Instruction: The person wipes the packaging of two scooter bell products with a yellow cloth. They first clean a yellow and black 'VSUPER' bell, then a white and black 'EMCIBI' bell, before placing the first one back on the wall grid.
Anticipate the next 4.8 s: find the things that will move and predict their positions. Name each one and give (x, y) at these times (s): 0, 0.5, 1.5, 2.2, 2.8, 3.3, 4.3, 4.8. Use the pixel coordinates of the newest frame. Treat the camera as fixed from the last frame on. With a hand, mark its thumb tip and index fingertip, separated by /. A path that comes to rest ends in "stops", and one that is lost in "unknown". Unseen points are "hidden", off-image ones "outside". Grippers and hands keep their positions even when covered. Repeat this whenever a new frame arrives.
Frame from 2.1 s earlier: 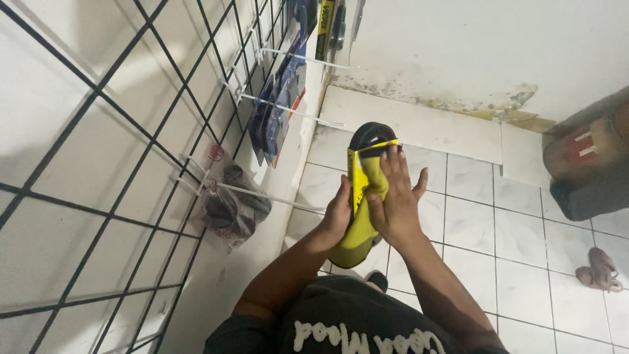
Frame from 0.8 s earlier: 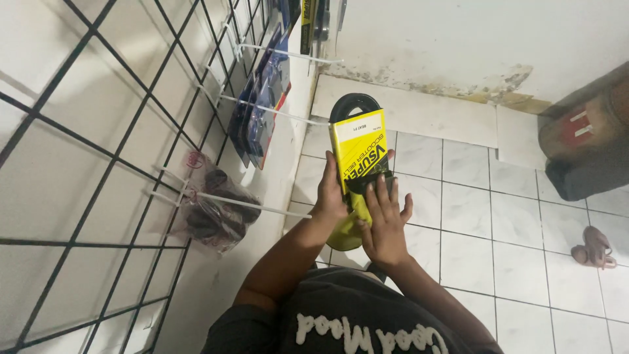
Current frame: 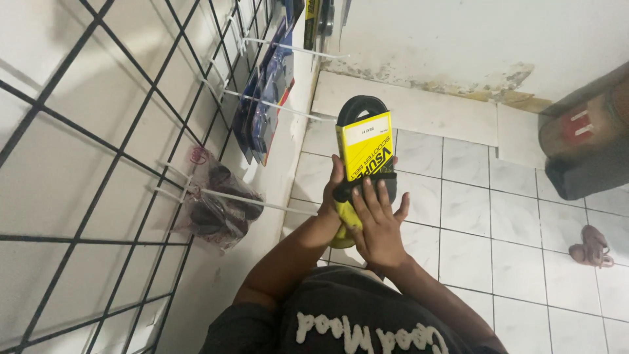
yellow and black VSUPER scooter belt package: (366, 149) (372, 156) (374, 165) (389, 140) (435, 77) outside outside outside
yellow and gray cleaning cloth: (351, 211) (360, 207) (373, 217) (400, 187) (464, 159) (455, 97) outside outside
left hand: (334, 152)/(373, 143) (340, 171)/(356, 166) (334, 179)/(362, 162) (391, 191)/(360, 152) (422, 132)/(392, 86) (440, 55)/(427, 5) outside outside
right hand: (349, 223)/(354, 190) (352, 183)/(365, 142) (387, 192)/(387, 180) (413, 165)/(417, 150) (461, 141)/(464, 94) (464, 46)/(456, 36) outside outside

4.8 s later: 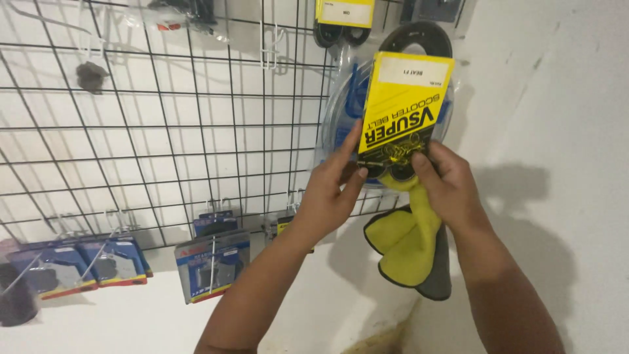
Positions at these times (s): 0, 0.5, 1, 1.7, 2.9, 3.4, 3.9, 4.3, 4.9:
yellow and black VSUPER scooter belt package: (404, 106) outside outside outside (372, 20) hidden hidden hidden hidden
yellow and gray cleaning cloth: (413, 241) (406, 144) (389, 127) (381, 135) (456, 198) outside outside (362, 320) (368, 353)
EMCIBI package with white and black back, yellow front: (293, 236) (293, 236) (293, 236) (293, 236) (293, 236) (293, 236) (293, 236) (337, 271) (353, 288)
left hand: (360, 169)/(357, 121) (354, 61)/outside (343, 31)/outside (335, 48)/(331, 2) (426, 262)/(432, 251) unknown
right hand: (412, 151)/(403, 162) (409, 39)/(405, 56) (393, 8)/(382, 26) (373, 30)/(368, 56) (476, 132)/(457, 126) (462, 293)/(446, 295) (385, 305)/(378, 297) (361, 286)/(358, 270) (385, 298)/(381, 299)

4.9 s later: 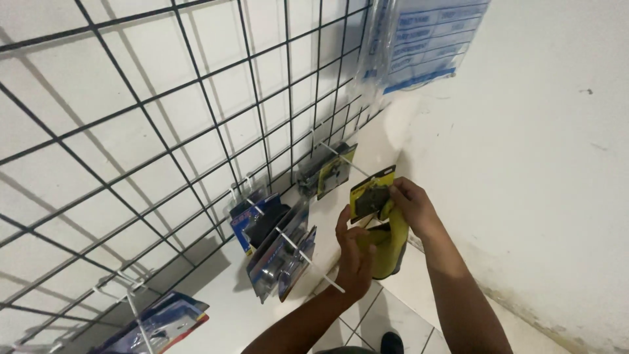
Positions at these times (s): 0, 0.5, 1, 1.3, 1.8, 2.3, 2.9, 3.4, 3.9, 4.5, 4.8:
yellow and gray cleaning cloth: (389, 244) (398, 337) outside outside outside outside outside outside outside outside outside
EMCIBI package with white and black back, yellow front: (372, 196) (402, 272) outside outside outside outside outside outside outside outside outside
left hand: (373, 247)/(368, 233) (407, 286)/(381, 243) (382, 306)/(432, 324) outside outside outside outside outside outside outside outside
right hand: (392, 190)/(387, 192) (402, 297)/(403, 287) outside outside outside outside outside outside outside outside outside

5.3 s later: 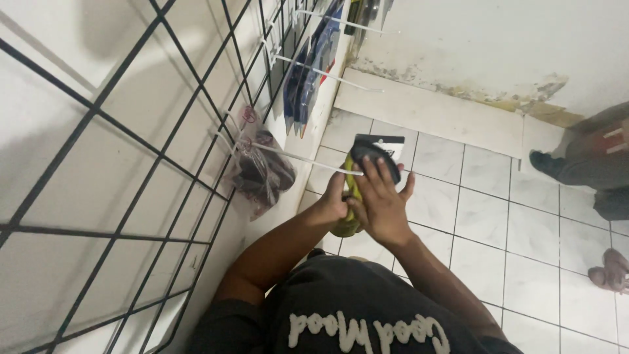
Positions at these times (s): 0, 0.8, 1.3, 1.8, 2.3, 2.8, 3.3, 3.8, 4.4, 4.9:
yellow and gray cleaning cloth: (356, 187) (356, 183) (357, 186) (367, 209) (368, 208) (369, 202) (380, 201) (379, 197) (373, 198) (369, 201)
EMCIBI package with white and black back, yellow front: (376, 165) (377, 163) (383, 163) (372, 172) (369, 171) (366, 170) (373, 171) (373, 168) (376, 159) (373, 148)
left hand: (348, 167)/(368, 170) (361, 159)/(374, 163) (366, 159)/(379, 162) (365, 178)/(374, 176) (363, 183)/(371, 183) (362, 176)/(374, 178) (353, 174)/(360, 180) (352, 179)/(360, 161) (353, 155)/(360, 134) (351, 142)/(360, 124)
right hand: (350, 199)/(353, 169) (354, 198)/(347, 173) (353, 188)/(347, 166) (379, 156)/(370, 144) (379, 158)/(378, 145) (385, 154)/(388, 140) (402, 153)/(409, 140) (398, 158)/(416, 134) (389, 162)/(400, 151) (386, 167)/(392, 170)

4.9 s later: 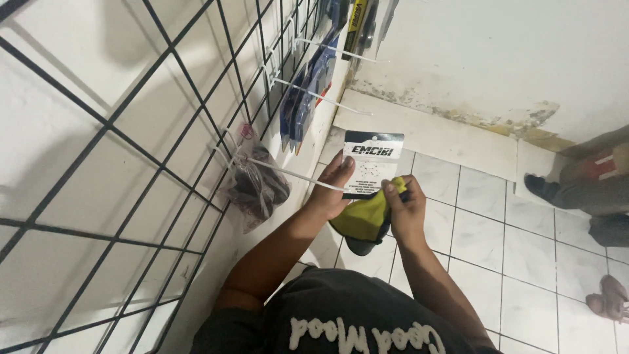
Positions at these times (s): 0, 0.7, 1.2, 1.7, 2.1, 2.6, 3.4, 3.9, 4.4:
yellow and gray cleaning cloth: (366, 216) (364, 225) (377, 208) (358, 216) (354, 214) (373, 212) (364, 216) (366, 209) (367, 206)
EMCIBI package with white and black back, yellow front: (371, 165) (371, 166) (379, 157) (385, 163) (379, 163) (381, 171) (385, 174) (390, 179) (392, 180)
left hand: (349, 159)/(358, 142) (345, 153)/(380, 147) (355, 148)/(389, 144) (363, 153)/(401, 152) (353, 155)/(390, 152) (360, 159)/(384, 152) (370, 184)/(365, 151) (360, 193)/(365, 183) (360, 186)/(365, 166)
right hand: (383, 184)/(388, 187) (388, 188)/(388, 195) (374, 214)/(373, 190) (353, 225)/(348, 204) (351, 225)/(348, 201) (367, 212)/(367, 185) (361, 207)/(358, 180) (364, 192)/(365, 163) (367, 194)/(367, 163)

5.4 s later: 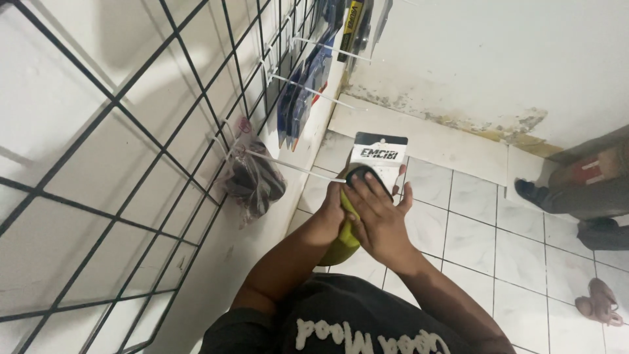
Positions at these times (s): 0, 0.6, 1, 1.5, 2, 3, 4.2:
yellow and gray cleaning cloth: (347, 218) (353, 223) (353, 229) (373, 220) (363, 216) (378, 207) (388, 207)
EMCIBI package with white and black back, yellow front: (376, 167) (370, 165) (374, 166) (389, 183) (383, 179) (364, 179) (383, 180)
left hand: (352, 159)/(385, 155) (352, 148)/(389, 152) (353, 158)/(386, 147) (355, 168)/(381, 164) (353, 171)/(371, 169) (351, 181)/(367, 180) (376, 189)/(375, 165)
right hand: (348, 215)/(344, 188) (359, 229)/(351, 205) (360, 227)/(353, 203) (367, 198)/(364, 170) (358, 194)/(356, 165) (387, 177)/(393, 142) (419, 163)/(416, 159)

